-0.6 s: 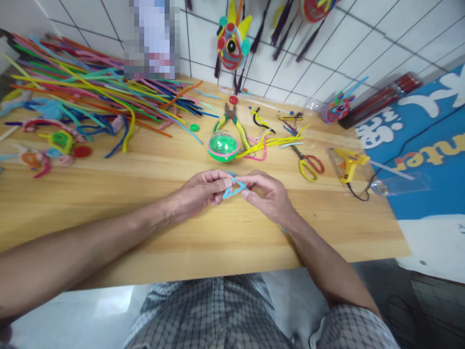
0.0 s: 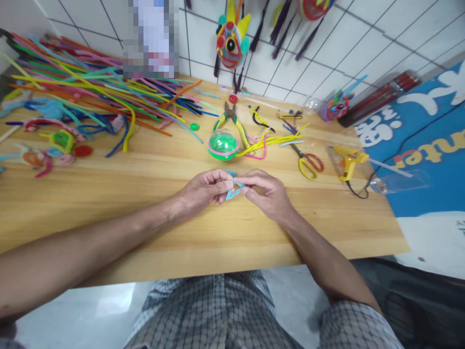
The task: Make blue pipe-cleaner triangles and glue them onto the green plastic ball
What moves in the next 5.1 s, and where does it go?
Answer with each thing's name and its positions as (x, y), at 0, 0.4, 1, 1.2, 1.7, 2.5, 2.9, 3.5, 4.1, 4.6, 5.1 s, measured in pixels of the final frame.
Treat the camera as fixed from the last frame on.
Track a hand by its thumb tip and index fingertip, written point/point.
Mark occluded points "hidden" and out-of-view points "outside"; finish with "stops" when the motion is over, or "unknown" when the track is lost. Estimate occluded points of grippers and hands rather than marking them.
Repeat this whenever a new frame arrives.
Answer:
solid blue pipe-cleaner triangle: (230, 174) (230, 174) (230, 174) (230, 174) (230, 174) (229, 179) (236, 177) (239, 181) (238, 185) (240, 183) (230, 186)
long blue pipe cleaner with bent end: (235, 190) (239, 173) (240, 181) (239, 181) (240, 185) (249, 181) (248, 176) (253, 173) (252, 174) (253, 174) (250, 177)
left hand: (237, 184)/(232, 186) (234, 178)/(226, 177) (240, 187)/(234, 186) (239, 187)/(235, 187) (239, 191)/(233, 196) (228, 180)/(225, 182) (243, 188)/(240, 167) (243, 184)/(248, 177) (243, 183)/(243, 184) (238, 180)/(241, 179) (241, 189)/(233, 184)
right hand: (242, 188)/(232, 181) (250, 179)/(249, 180) (238, 184)/(239, 185) (237, 185)/(240, 186) (235, 190)/(237, 185) (245, 178)/(247, 178) (246, 173)/(247, 174) (245, 173)/(246, 173) (242, 173)/(244, 179) (245, 171)/(246, 175) (250, 169)/(251, 172)

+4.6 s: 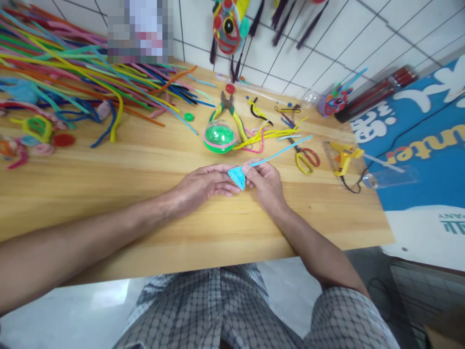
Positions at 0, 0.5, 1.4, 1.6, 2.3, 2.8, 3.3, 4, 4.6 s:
solid blue pipe-cleaner triangle: (238, 176) (227, 179) (226, 171) (232, 176) (235, 177) (235, 177) (234, 179) (232, 181) (230, 181)
long blue pipe cleaner with bent end: (251, 168) (247, 171) (250, 169) (247, 171) (249, 169) (248, 169) (247, 170) (245, 170) (241, 173)
left hand: (235, 174)/(238, 173) (238, 183)/(230, 178) (230, 171)/(232, 167) (237, 175)/(236, 177) (238, 177)/(238, 181) (241, 183)/(238, 182) (239, 185)/(238, 184) (241, 184)/(236, 181) (242, 192)/(234, 185)
right hand: (243, 164)/(244, 169) (248, 163)/(249, 166) (251, 161)/(251, 165) (248, 163)/(248, 167) (241, 166)/(242, 169) (239, 167)/(242, 169) (237, 170)/(240, 171) (234, 172)/(237, 172) (231, 175)/(234, 175)

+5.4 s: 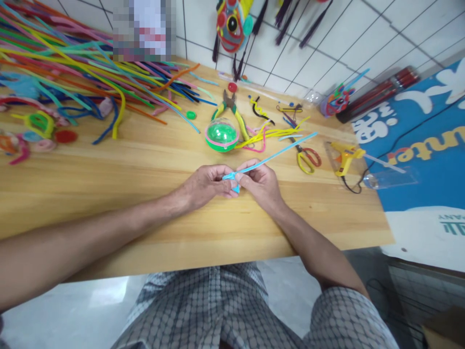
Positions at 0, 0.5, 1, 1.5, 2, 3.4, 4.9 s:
solid blue pipe-cleaner triangle: (234, 182) (233, 182) (236, 182) (235, 182) (234, 180) (236, 178) (229, 196)
long blue pipe cleaner with bent end: (243, 172) (243, 173) (245, 172) (244, 172) (242, 187) (231, 188) (241, 179)
left hand: (245, 187)/(236, 185) (243, 190)/(237, 186) (242, 184)/(241, 184) (241, 177)/(237, 183) (239, 172)/(236, 180) (236, 168)/(232, 176) (235, 169)/(234, 170)
right hand: (233, 176)/(239, 172) (235, 178)/(238, 175) (237, 176)/(241, 172) (239, 175)/(239, 173) (240, 180)/(234, 173) (237, 183)/(233, 175) (244, 174)/(244, 173)

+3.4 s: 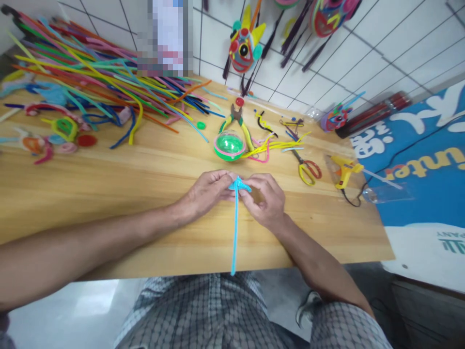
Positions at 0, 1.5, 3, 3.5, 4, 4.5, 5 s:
solid blue pipe-cleaner triangle: (240, 186) (233, 203) stops
long blue pipe cleaner with bent end: (237, 196) (247, 187) (249, 183) (245, 180) stops
yellow hot glue gun: (347, 171) (347, 171) (347, 171) (346, 169) (317, 196) (267, 196) (267, 192)
right hand: (242, 191)/(239, 183) (249, 183)/(250, 182) (295, 175)/(295, 174) (334, 172)/(340, 178) (305, 201)/(304, 193) (270, 204)/(262, 189) (269, 200)/(262, 190)

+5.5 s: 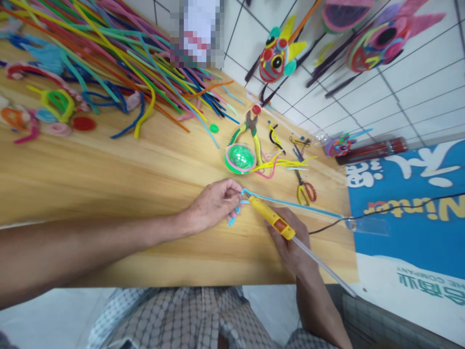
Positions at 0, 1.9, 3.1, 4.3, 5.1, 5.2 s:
long blue pipe cleaner with bent end: (250, 195) (254, 201) (252, 202) (256, 213) (246, 210) (246, 210)
yellow hot glue gun: (272, 219) (338, 185) (341, 191) stops
left hand: (241, 197)/(243, 196) (252, 201)/(242, 196) (243, 207)/(245, 202) (254, 205)/(246, 205) (244, 213)/(243, 208) (244, 213)/(243, 208)
right hand: (271, 223)/(266, 211) (330, 184)/(329, 187) (248, 201)/(249, 199) (253, 205)/(249, 205) stops

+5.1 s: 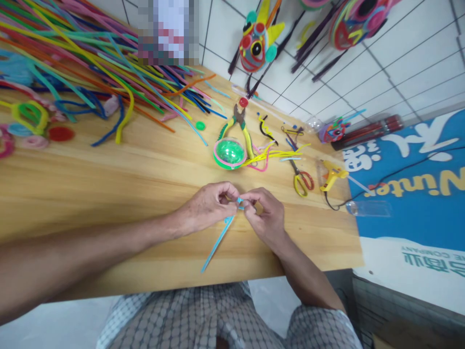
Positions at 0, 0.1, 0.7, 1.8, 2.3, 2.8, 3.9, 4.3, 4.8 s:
long blue pipe cleaner with bent end: (239, 206) (239, 206) (239, 205) (240, 202) (240, 204) (241, 202) (241, 199) (243, 192) (246, 202)
left hand: (238, 208)/(237, 204) (238, 208)/(237, 203) (240, 208)/(238, 205) (238, 206)/(237, 207) (237, 206)/(237, 210) (238, 203)/(237, 207) (239, 200)/(237, 203) (243, 195)/(237, 195) (249, 196)/(235, 201)
right hand: (247, 201)/(240, 200) (247, 201)/(240, 200) (247, 201)/(241, 200) (246, 198)/(243, 194) (245, 198)/(243, 202) (248, 196)/(246, 190) (258, 191)/(257, 188) (262, 192)/(255, 201) (242, 206)/(242, 194)

